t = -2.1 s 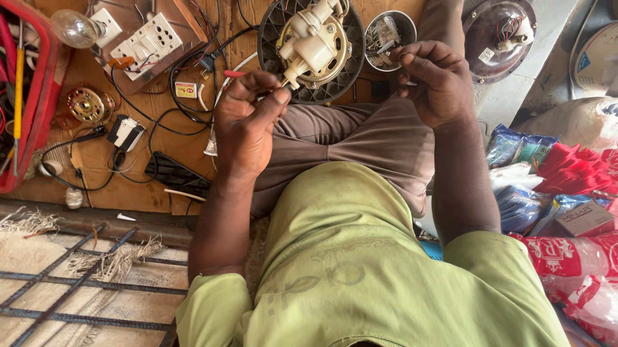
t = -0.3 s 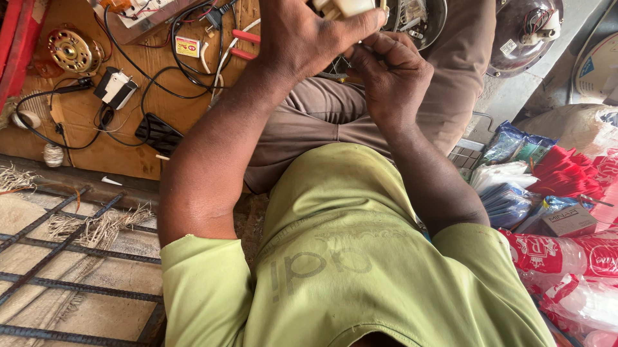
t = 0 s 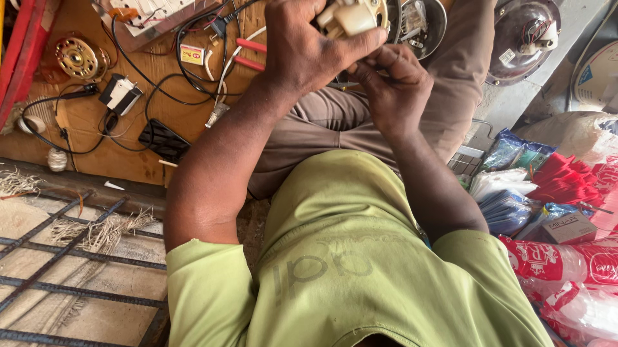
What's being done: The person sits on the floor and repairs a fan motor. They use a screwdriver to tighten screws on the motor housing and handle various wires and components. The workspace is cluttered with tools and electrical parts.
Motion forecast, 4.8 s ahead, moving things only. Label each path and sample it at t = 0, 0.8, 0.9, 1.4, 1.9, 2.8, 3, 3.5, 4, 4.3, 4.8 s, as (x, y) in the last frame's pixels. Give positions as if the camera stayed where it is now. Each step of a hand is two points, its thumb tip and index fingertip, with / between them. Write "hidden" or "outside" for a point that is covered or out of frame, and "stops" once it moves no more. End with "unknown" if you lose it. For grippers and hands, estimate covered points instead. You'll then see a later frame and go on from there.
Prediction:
fan motor with cream plastic gearbox: (353, 19) (355, 19) (355, 20) (356, 21) (358, 21) (350, 40) stops
left hand: (379, 33)/(352, 15) (379, 39)/outside (379, 39)/(349, 1) (379, 37)/(350, 6) (381, 35)/(352, 2) (239, 87)/(306, 78) (253, 91)/(315, 86) (293, 101)/(339, 103) (317, 127)/(332, 116) (296, 117)/(302, 101) (285, 113)/(289, 106)
right hand: (352, 66)/(361, 52) (358, 68)/(365, 62) (358, 68)/(366, 62) (359, 71)/(367, 55) (363, 66)/(365, 58) (392, 94)/(384, 87) (374, 114)/(369, 114) (326, 134)/(325, 125) (355, 131)/(352, 116) (406, 101)/(399, 89) (385, 85)/(384, 76)

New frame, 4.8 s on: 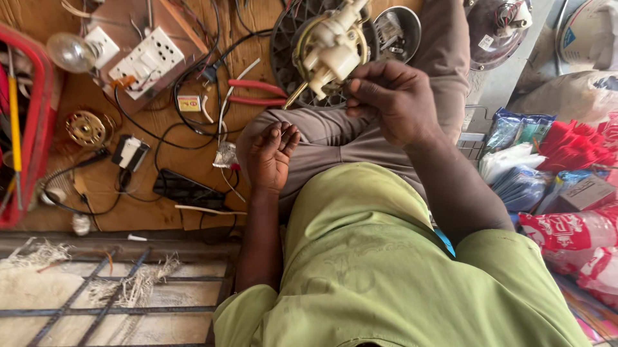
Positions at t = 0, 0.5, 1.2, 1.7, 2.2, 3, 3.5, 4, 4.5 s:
fan motor with cream plastic gearbox: (331, 50) (331, 50) (331, 50) (331, 50) (331, 50) (311, 60) (309, 66) (307, 67) (306, 61)
red-handled screwdriver: hidden hidden hidden hidden (388, 70) (360, 76) (332, 81) (326, 93) (318, 108)
left hand: (275, 133)/(278, 126) (274, 135)/(277, 129) (180, 152)/(181, 150) (187, 153)/(186, 150) (149, 148)/(141, 142) (317, 75)/(298, 57) (317, 72)/(301, 71) (316, 73)/(301, 71) (316, 74)/(297, 60)
right hand: (359, 83)/(356, 75) (345, 78)/(351, 74) (345, 89)/(347, 81) (337, 79)/(346, 63) (382, 126)/(376, 110) (397, 57)/(446, 30) (346, 69)/(364, 53) unknown

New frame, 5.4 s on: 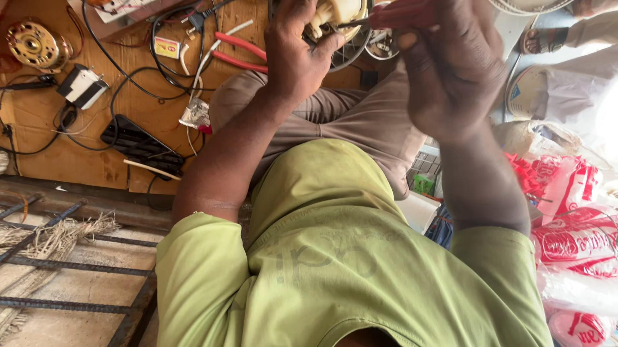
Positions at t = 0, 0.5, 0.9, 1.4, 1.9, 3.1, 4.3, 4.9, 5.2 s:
fan motor with cream plastic gearbox: (334, 17) (336, 10) outside outside outside hidden outside outside outside
red-handled screwdriver: (381, 18) (380, 18) outside outside outside hidden outside outside (468, 3)
left hand: (342, 34)/outside (341, 40)/outside (361, 22)/outside (377, 35)/outside (384, 17)/outside (376, 18)/(371, 19) (383, 48)/outside (381, 36)/outside (387, 27)/outside
right hand: (398, 20)/outside (392, 27)/outside (369, 4)/outside (418, 13)/(382, 39) outside (412, 6)/outside outside (494, 3)/outside outside

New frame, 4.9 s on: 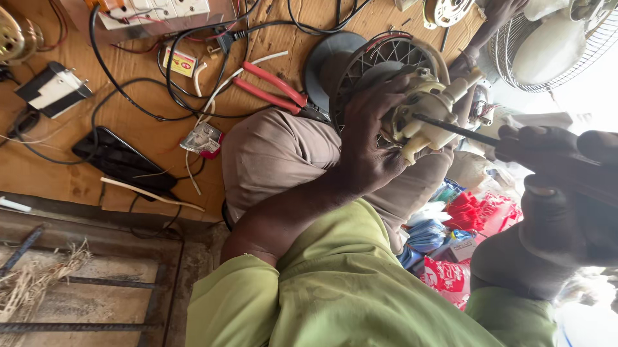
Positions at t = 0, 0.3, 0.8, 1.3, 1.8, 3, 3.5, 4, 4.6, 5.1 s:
fan motor with cream plastic gearbox: (422, 116) (426, 116) (425, 117) (422, 118) (424, 118) (414, 120) (428, 123) (421, 128) (455, 106) (438, 90)
red-handled screwdriver: (502, 145) (501, 141) (485, 149) (484, 133) (481, 142) (486, 126) (557, 118) (573, 159) (567, 176) (574, 169)
left hand: (423, 143)/(401, 94) (434, 144)/(401, 107) (433, 145)/(402, 101) (435, 148)/(399, 99) (433, 150)/(398, 103) (429, 151)/(413, 93) (437, 167)/(435, 76) (399, 164)/(465, 114) (444, 142)/(471, 130) (436, 124)/(447, 121)
right hand: (542, 183)/(569, 152) (558, 167)/(566, 150) (523, 180)/(532, 163) (548, 163)/(540, 147) (526, 157)/(501, 141) (506, 133)/(530, 127) (546, 120)/(589, 118) (546, 155)/outside (567, 175)/(582, 186) (536, 178)/(561, 186)

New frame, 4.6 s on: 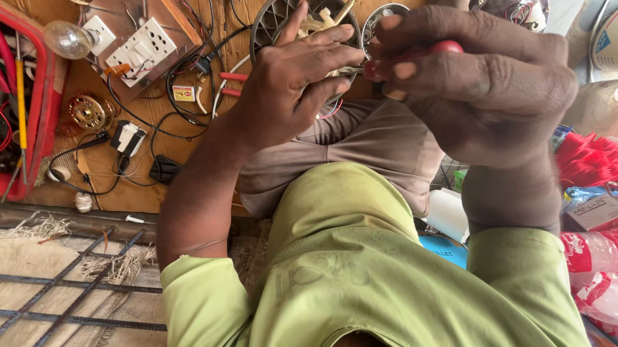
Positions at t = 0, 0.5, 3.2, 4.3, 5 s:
fan motor with cream plastic gearbox: (323, 43) (315, 35) (321, 42) (281, 50) (336, 68)
red-handled screwdriver: (386, 67) (380, 52) hidden hidden (430, 160)
left hand: (343, 82)/(356, 59) (340, 67)/(348, 59) (359, 67)/(357, 60) (356, 83)/(361, 67) (332, 120)/(285, 49)
right hand: (401, 65)/(401, 72) (357, 84)/(354, 84) unknown

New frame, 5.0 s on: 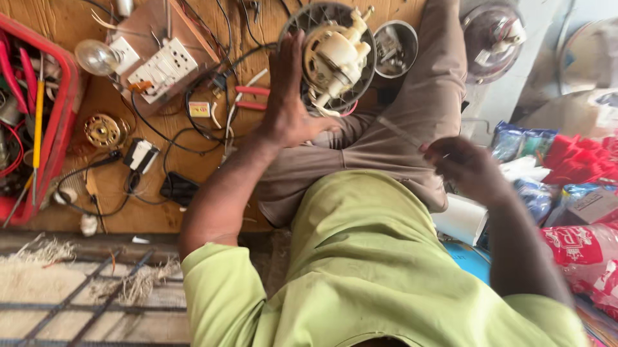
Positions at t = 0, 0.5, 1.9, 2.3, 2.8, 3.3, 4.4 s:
fan motor with cream plastic gearbox: (334, 60) (297, 26) (323, 50) (324, 51) (329, 52) stops
red-handled screwdriver: (423, 147) (402, 167) stops
left hand: (332, 110)/(290, 43) (328, 55)/(304, 23) (325, 61)/(318, 52) (324, 58)/(319, 51) (331, 61)/(323, 46) stops
right hand: (436, 158)/(430, 148) (432, 121)/(427, 113) (401, 76)/(383, 94) (381, 91)/(383, 82) (393, 79)/(384, 94) (403, 72)/(385, 103) (385, 87)/(387, 77)

